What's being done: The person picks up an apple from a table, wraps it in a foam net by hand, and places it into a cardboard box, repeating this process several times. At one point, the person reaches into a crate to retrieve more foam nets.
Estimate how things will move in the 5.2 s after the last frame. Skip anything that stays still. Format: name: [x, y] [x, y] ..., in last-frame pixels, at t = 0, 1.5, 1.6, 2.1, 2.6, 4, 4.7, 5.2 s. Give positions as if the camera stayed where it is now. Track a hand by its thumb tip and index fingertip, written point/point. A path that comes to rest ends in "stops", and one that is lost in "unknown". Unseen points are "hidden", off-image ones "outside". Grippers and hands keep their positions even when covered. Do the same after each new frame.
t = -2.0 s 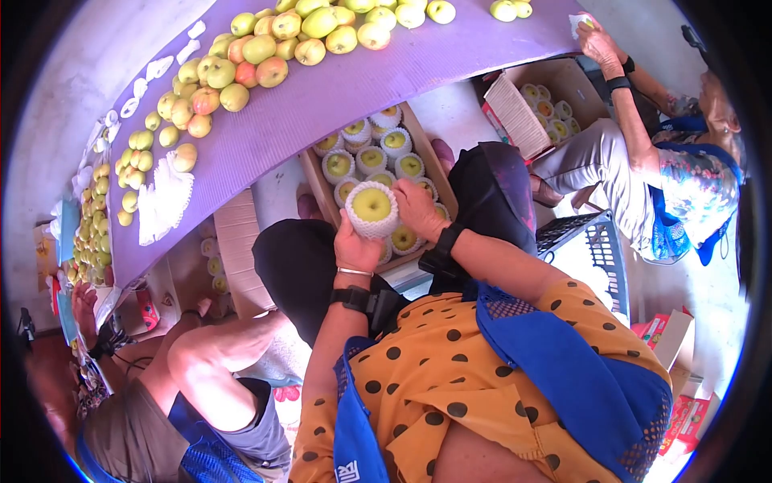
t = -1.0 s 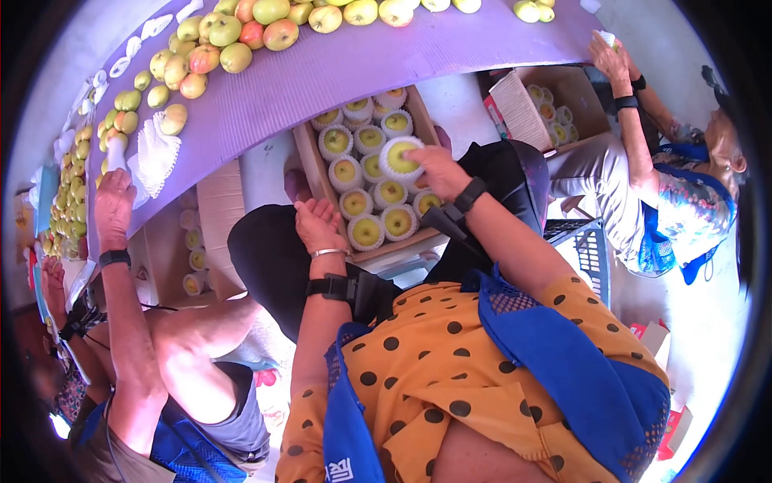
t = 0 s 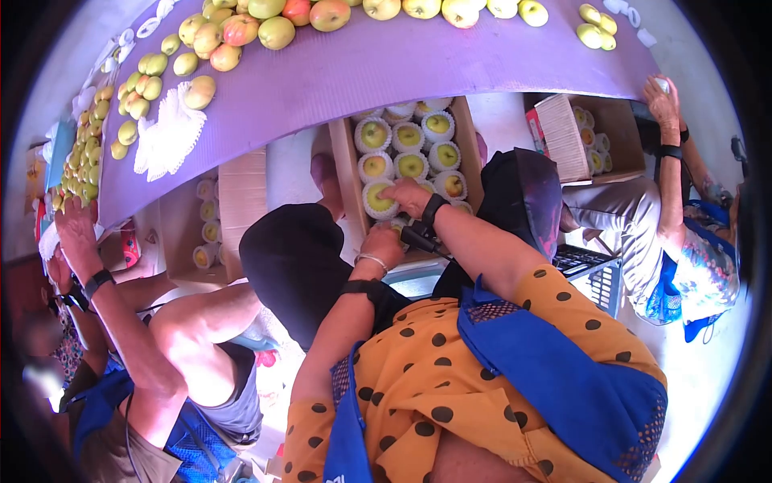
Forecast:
white foam net: hidden hidden hidden hidden [597, 297] [413, 215] [424, 213] [424, 213]
left hand: [396, 245]/[397, 237] [422, 214]/[421, 217] [423, 215]/[422, 217] [416, 216]/[418, 218] [429, 208]/[430, 212] [405, 216]/[405, 202] [420, 223]/[415, 200] [416, 217]/[408, 206]
right hand: [379, 193]/[380, 191] [613, 247]/[605, 239] [617, 288]/[612, 284] [541, 352]/[546, 350] [606, 293]/[598, 287] [418, 221]/[424, 211] [424, 217]/[421, 201] [424, 221]/[424, 199]

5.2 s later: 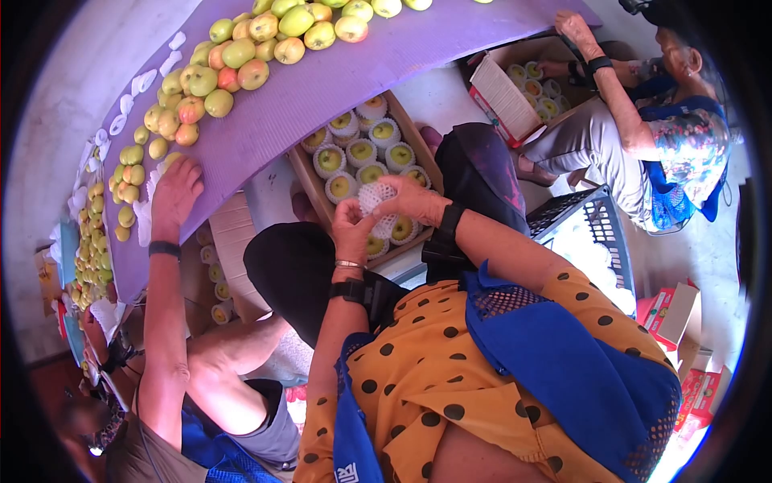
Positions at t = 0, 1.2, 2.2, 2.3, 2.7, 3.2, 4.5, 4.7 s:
white foam net: [378, 206] [376, 213] [365, 212] [364, 199] [358, 212] hidden [369, 203] [354, 198]
left hand: [374, 213]/[363, 206] [349, 202]/[367, 192] [342, 203]/[346, 200] [334, 202]/[340, 195] [354, 199]/[355, 193] [351, 194]/[364, 212] [353, 197]/[355, 196] [335, 197]/[337, 196]
right hand: [377, 212]/[373, 195] [378, 196]/[368, 189] [379, 228]/[369, 202] [377, 219]/[371, 205] [380, 230]/[375, 221] [372, 231]/[378, 225] [384, 209]/[384, 205] [373, 206]/[380, 184]

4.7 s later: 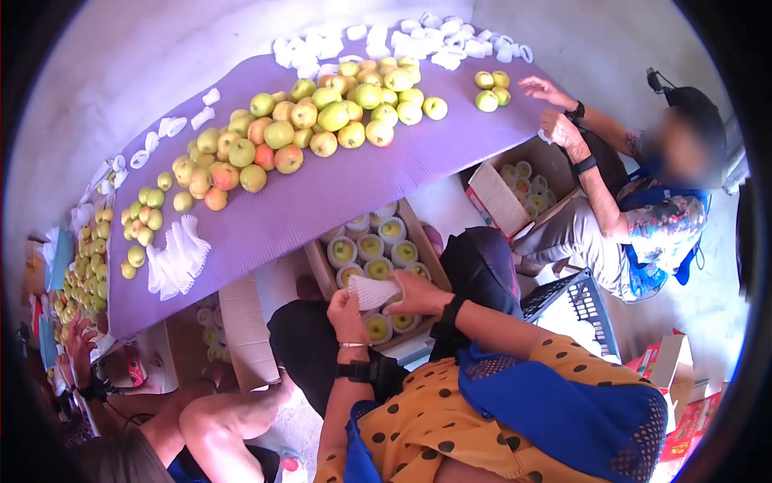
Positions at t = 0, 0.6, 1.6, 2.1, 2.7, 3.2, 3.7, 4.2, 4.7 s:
large green apple: [334, 116] [334, 116] [379, 276] [377, 311] [395, 300] [399, 297] [402, 292] [393, 298] [399, 301]
white foam net: [373, 292] [374, 284] [351, 281] [373, 278] [377, 291] [385, 289] [383, 290] [392, 289] [394, 291]
left hand: [358, 291]/[359, 289] [356, 283]/[358, 284] [339, 288]/[344, 286] [376, 300]/[375, 296] [374, 294]/[371, 293] [380, 293]/[377, 291] [398, 302]/[395, 299] [395, 299]/[381, 289] [398, 303]/[388, 294]
right hand: [388, 300]/[393, 281] [349, 132]/[358, 120] [380, 288]/[377, 259] [385, 332]/[367, 294] [407, 302]/[389, 288] [400, 307]/[396, 293] [400, 306]/[405, 283] [400, 307]/[396, 282] [407, 283]/[404, 279]

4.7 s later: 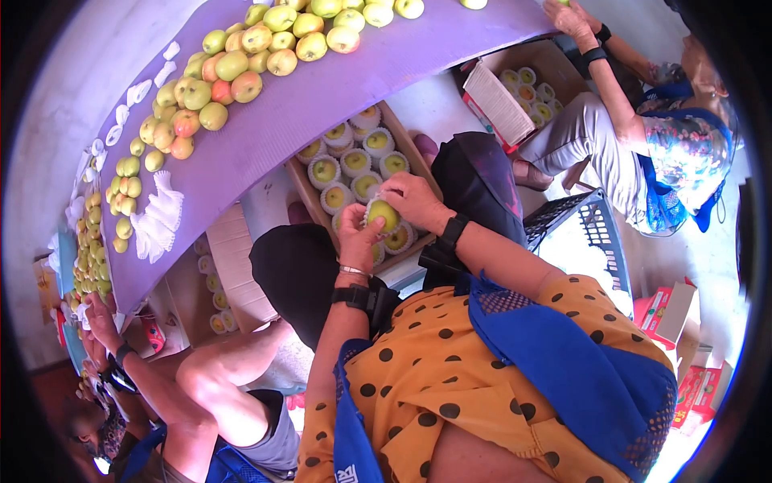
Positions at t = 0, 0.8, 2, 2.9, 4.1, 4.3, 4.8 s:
large green apple: [381, 216] [368, 213] [370, 213] [368, 214] [387, 207] [386, 208] [353, 202]
white foam net: [373, 205] [368, 204] [375, 203] [367, 207] [382, 211] [384, 214] [354, 209]
left hand: [378, 219]/[367, 209] [365, 212]/[357, 199] [364, 216]/[352, 204] [360, 211]/[355, 201] [370, 215]/[367, 193] [363, 215]/[363, 191] [334, 210]/[352, 193]
right hand: [386, 195]/[383, 191] [384, 210]/[376, 193] [390, 190]/[392, 187] [380, 206]/[371, 193] [387, 183]/[388, 186] [386, 175]/[382, 188] [380, 211]/[375, 196]

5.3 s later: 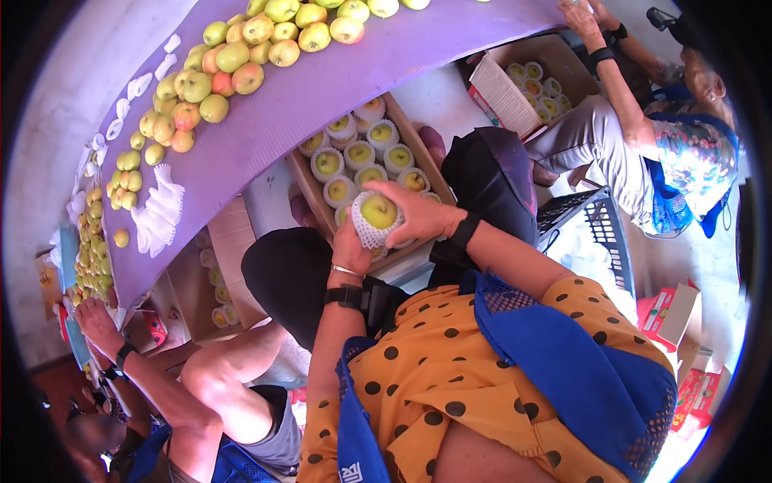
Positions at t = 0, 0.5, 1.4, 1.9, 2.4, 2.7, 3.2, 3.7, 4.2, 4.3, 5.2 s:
large green apple: [378, 213] [373, 208] [379, 198] [387, 184] [385, 202] [387, 205] [386, 203] [377, 168] [354, 146] [352, 148] [358, 154]
white foam net: [375, 220] [373, 213] [377, 200] [387, 186] [384, 204] [386, 208] [384, 205] [375, 170] [353, 149] [351, 151] [358, 156]
left hand: [349, 207]/[368, 197] [362, 209]/[369, 197] [356, 197]/[344, 191] [303, 210]/[311, 210] [312, 211]/[318, 211] [318, 209]/[324, 208] [327, 208]/[330, 209] [332, 204]/[335, 205] [333, 200]/[339, 201] [333, 200]/[339, 201] [342, 198]/[346, 198]
right hand: [389, 242]/[367, 184] [381, 225]/[370, 179] [378, 185]/[366, 185] [381, 171]/[380, 173] [378, 200]/[376, 191] [382, 205]/[379, 197] [382, 205]/[374, 186] [368, 169]/[373, 156] [343, 139]/[353, 131] [342, 140]/[351, 133] [426, 205]/[411, 192]

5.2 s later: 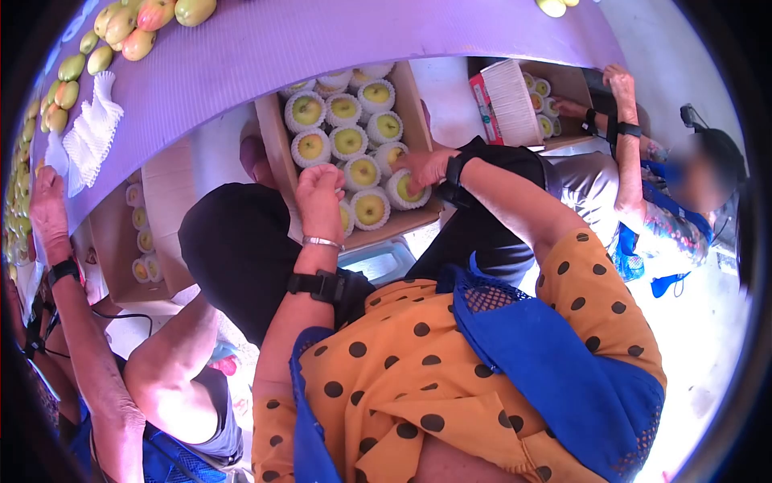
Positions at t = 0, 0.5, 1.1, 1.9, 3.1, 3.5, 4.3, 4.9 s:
white foam net: hidden hidden hidden hidden [548, 286] [481, 236] [373, 208] [354, 219]
left hand: [330, 167]/[333, 166] [348, 174]/[348, 174] [406, 213]/[406, 185] [391, 194]/[395, 184] [373, 189]/[372, 188] [427, 226]/[429, 203] [371, 230]/[375, 212] [350, 240]/[350, 222]
right hand: [412, 193]/[394, 171] [414, 207]/[395, 186] [419, 206]/[407, 193] [433, 186]/[419, 162] [554, 293]/[554, 291] [509, 232]/[501, 215] [545, 332]/[545, 343] [502, 278]/[517, 276]

